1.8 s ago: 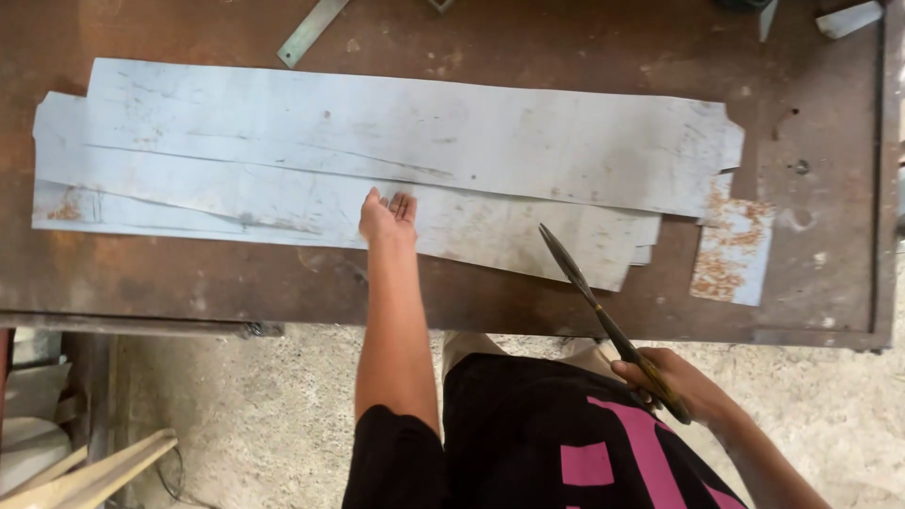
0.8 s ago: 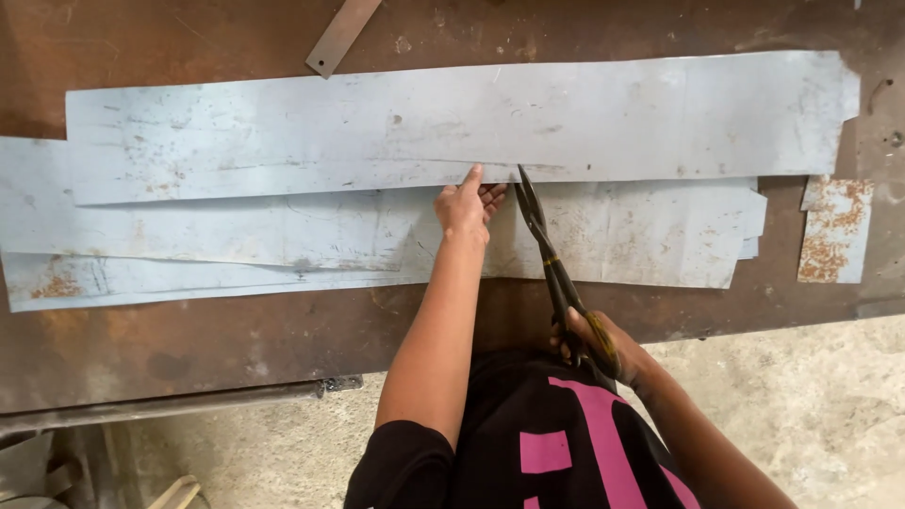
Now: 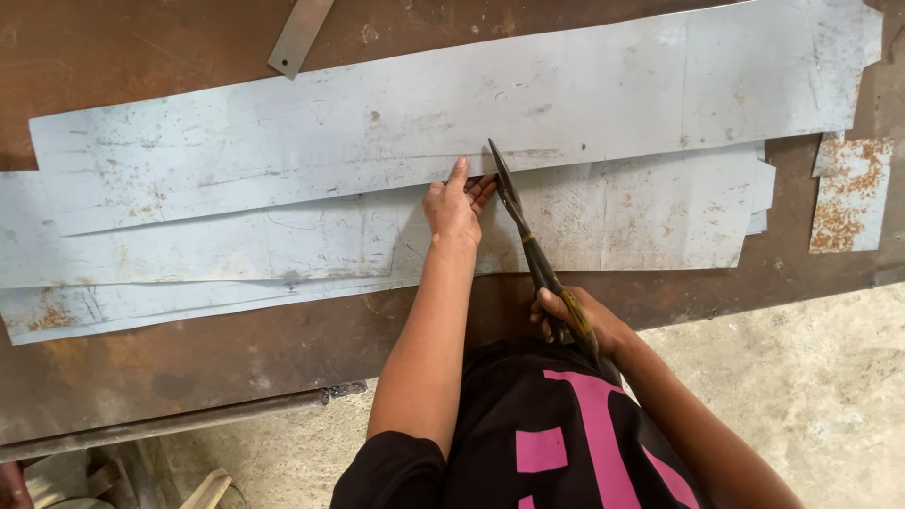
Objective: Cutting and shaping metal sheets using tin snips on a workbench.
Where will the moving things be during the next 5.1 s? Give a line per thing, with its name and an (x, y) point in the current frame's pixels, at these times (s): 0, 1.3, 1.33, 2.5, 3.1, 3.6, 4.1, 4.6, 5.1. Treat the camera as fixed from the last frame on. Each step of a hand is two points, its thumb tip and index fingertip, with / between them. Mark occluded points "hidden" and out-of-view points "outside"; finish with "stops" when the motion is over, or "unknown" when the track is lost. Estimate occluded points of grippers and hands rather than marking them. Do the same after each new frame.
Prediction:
long-handled tin snips: (533, 247) (525, 228) (525, 228) (540, 237) (555, 242) (550, 228) stops
long galvanized metal sheet: (460, 110) (445, 116) (445, 116) (447, 112) (486, 96) (505, 98) (506, 99) (503, 101) (504, 92)
left hand: (458, 161)/(453, 178) (459, 160)/(458, 179) (458, 160)/(458, 179) (465, 155)/(465, 174) (508, 134)/(509, 160) (526, 135)/(527, 165) (528, 135)/(530, 167) (524, 136)/(527, 166) (522, 128)/(528, 162)
right hand: (540, 289)/(538, 324) (519, 278)/(532, 298) (520, 280)/(533, 298) (542, 279)/(536, 313) (551, 289)/(539, 325) (533, 266)/(521, 299) (540, 263)/(524, 294) (527, 274)/(532, 296) (523, 285)/(533, 303)

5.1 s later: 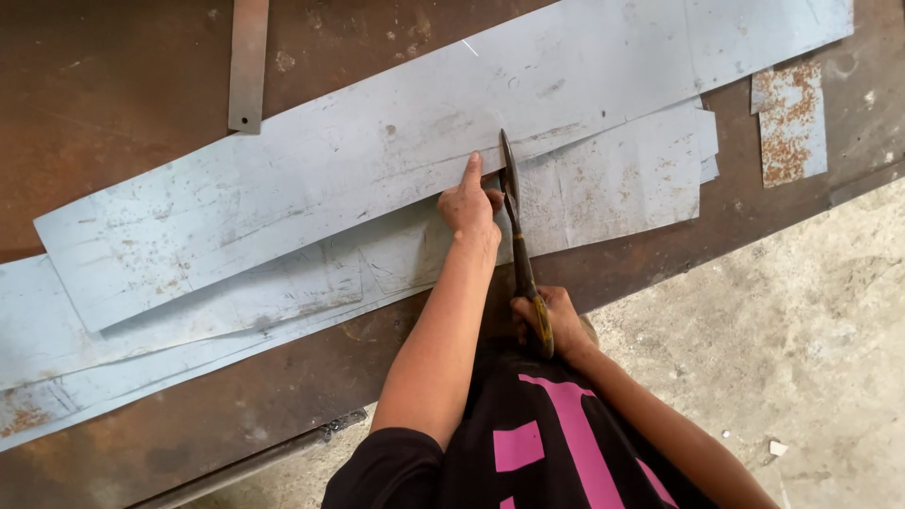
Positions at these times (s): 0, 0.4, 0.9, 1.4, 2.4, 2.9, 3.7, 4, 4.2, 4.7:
long-handled tin snips: (520, 245) (516, 228) (511, 221) (513, 229) (556, 261) (598, 223) (597, 217) stops
long galvanized metal sheet: (441, 124) (440, 133) (432, 125) (435, 132) (442, 123) (464, 101) (499, 93) stops
small triangular metal offcut: hidden hidden hidden hidden hidden (506, 142) (459, 134) (459, 135) (467, 137) outside
left hand: (468, 156)/(482, 185) (460, 161)/(484, 184) (459, 162)/(484, 185) (461, 161)/(486, 185) (455, 159)/(482, 180) (515, 168)/(491, 178) (448, 148)/(438, 165) (463, 143)/(455, 161) (446, 144)/(461, 137) (668, 50)/(625, 90)
right hand: (510, 307)/(524, 321) (505, 271)/(513, 296) (500, 274)/(507, 296) (499, 282)/(511, 302) (563, 317)/(570, 341) (600, 273)/(611, 290) (614, 256)/(630, 272) (615, 256)/(629, 272) (613, 253)/(626, 270) (618, 254)/(637, 262)

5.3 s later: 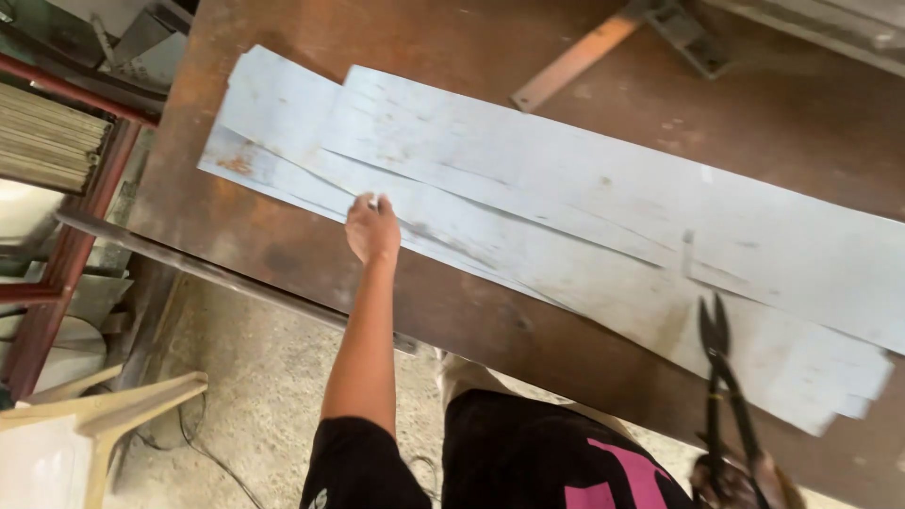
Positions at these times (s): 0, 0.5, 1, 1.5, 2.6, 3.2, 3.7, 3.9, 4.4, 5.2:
long-handled tin snips: (725, 396) (621, 396) (448, 316) (363, 239) (357, 225) (360, 225) (361, 225) (364, 225) (361, 217) (362, 215)
long galvanized metal sheet: (679, 212) (692, 191) (670, 193) (673, 195) (634, 183) (627, 183) (627, 172) (625, 166) (638, 174) (628, 165)
left hand: (384, 198)/(374, 197) (353, 152)/(371, 158) (351, 145)/(354, 153) (385, 168)/(389, 177) (368, 161)/(377, 175) (368, 160)/(375, 173) (365, 158)/(372, 173) (363, 157)/(371, 171) (369, 164)/(372, 180) (360, 158)/(359, 172)
right hand: (771, 455)/(699, 441) (636, 452)/(603, 433) (445, 362)/(442, 391) (351, 270)/(343, 298) (339, 253)/(341, 280) (342, 250)/(346, 278) (337, 258)/(349, 267) (340, 267)/(350, 270) (334, 252)/(351, 267) (338, 254)/(350, 254)

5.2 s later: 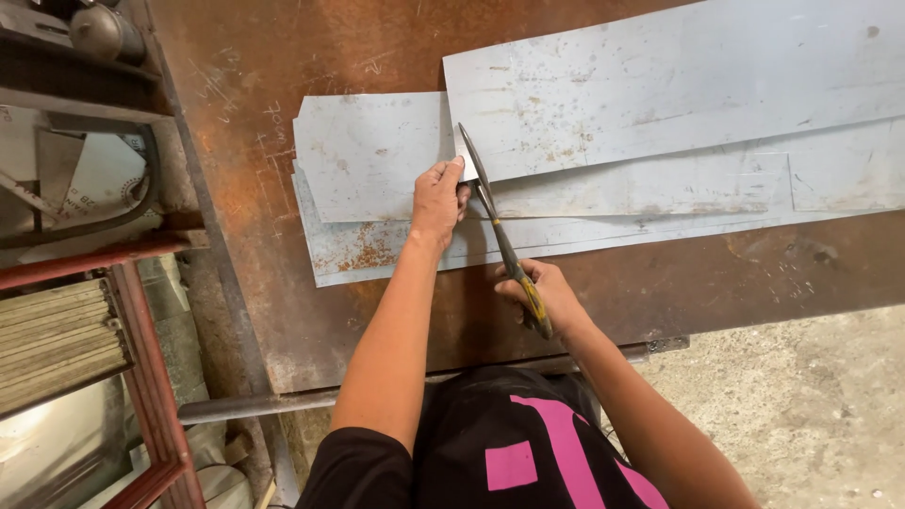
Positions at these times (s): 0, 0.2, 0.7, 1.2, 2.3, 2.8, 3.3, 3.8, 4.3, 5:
long-handled tin snips: (501, 230) (501, 222) (498, 222) (496, 223) (541, 362) (485, 420) (406, 493) (366, 396) (354, 387) (292, 401)
long galvanized metal sheet: (834, 57) (833, 63) (817, 60) (814, 56) (831, 133) (646, 203) (582, 274) (533, 293) (535, 308) (534, 305)
left hand: (461, 161)/(465, 179) (462, 163)/(465, 183) (461, 164)/(465, 183) (458, 167)/(462, 188) (501, 57)/(502, 90) (389, 238)/(405, 244) (458, 338)/(454, 345) (436, 311)/(425, 311) (439, 319)/(428, 320) (466, 383)/(466, 373)
right hand: (499, 287)/(503, 279) (491, 274)/(497, 270) (493, 272)/(496, 264) (495, 277)/(493, 269) (534, 408)/(525, 416) (468, 473)/(463, 471) outside/(372, 501) (331, 415)/(311, 400) (324, 389)/(294, 372) (328, 361)/(322, 363)

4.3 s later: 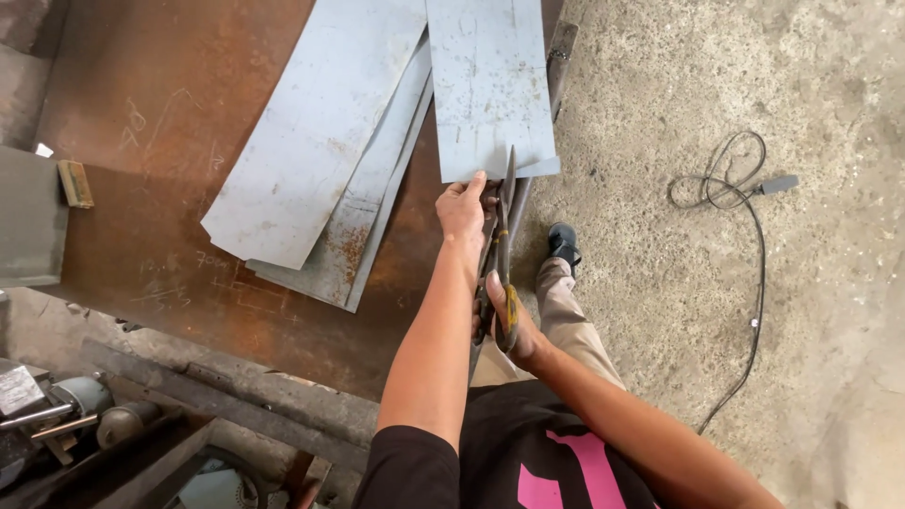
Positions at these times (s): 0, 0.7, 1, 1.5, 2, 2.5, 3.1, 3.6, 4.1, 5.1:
long-handled tin snips: (503, 243) (508, 326) (507, 202) (504, 237) (490, 241) (489, 238) (489, 235) (512, 270) (542, 284) (888, 57)
long galvanized metal sheet: (489, 64) (481, 57) (484, 58) (481, 47) (481, 55) (485, 54) (482, 42) (456, 53) outside outside
left hand: (482, 175)/(482, 188) (553, 159)/(544, 159) (562, 163)/(560, 162) (438, 176)/(442, 182) (442, 176)/(446, 184) (444, 175)/(448, 183) (443, 175)/(448, 183) (442, 181)/(448, 186) (385, 207)/(393, 210) (651, 42)/(631, 107)
right hand: (492, 268)/(474, 305) (477, 275)/(482, 288) (482, 279)/(485, 296) (494, 275)/(489, 303) (500, 274)/(498, 291) (504, 268)/(496, 290) (497, 267)/(499, 286) (529, 291)/(517, 307) (579, 314)/(580, 313) (842, 123)/(844, 84)

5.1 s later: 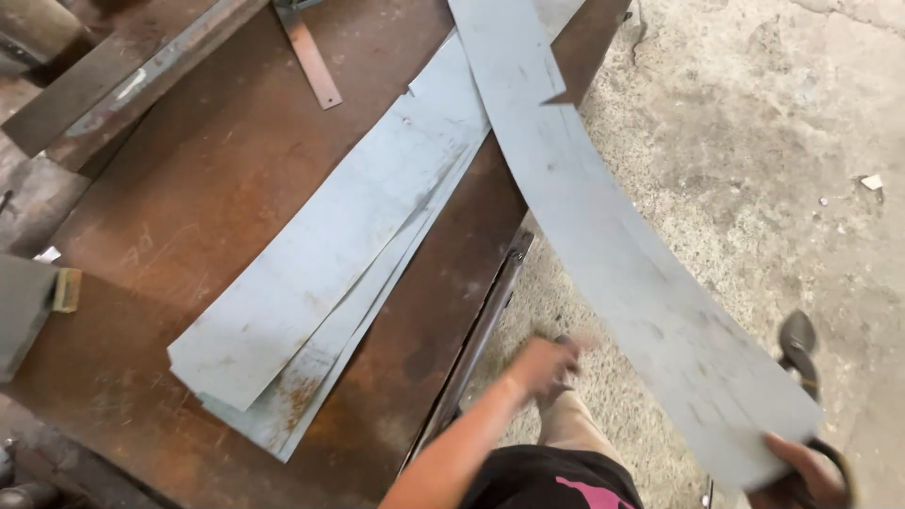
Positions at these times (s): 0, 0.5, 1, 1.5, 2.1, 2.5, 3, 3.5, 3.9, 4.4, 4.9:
long-handled tin snips: (809, 396) (745, 196) (692, 29) outside (627, 8) outside outside outside outside outside outside
long galvanized metal sheet: (566, 177) (591, 87) (520, 112) (368, 73) (406, 0) (399, 46) (378, 46) (391, 66) (386, 60) stops
left hand: (594, 347)/(581, 382) (577, 154)/(567, 164) (500, 210)/(495, 228) (384, 160)/(387, 168) outside outside outside outside/(524, 2) outside/(523, 3) outside outside

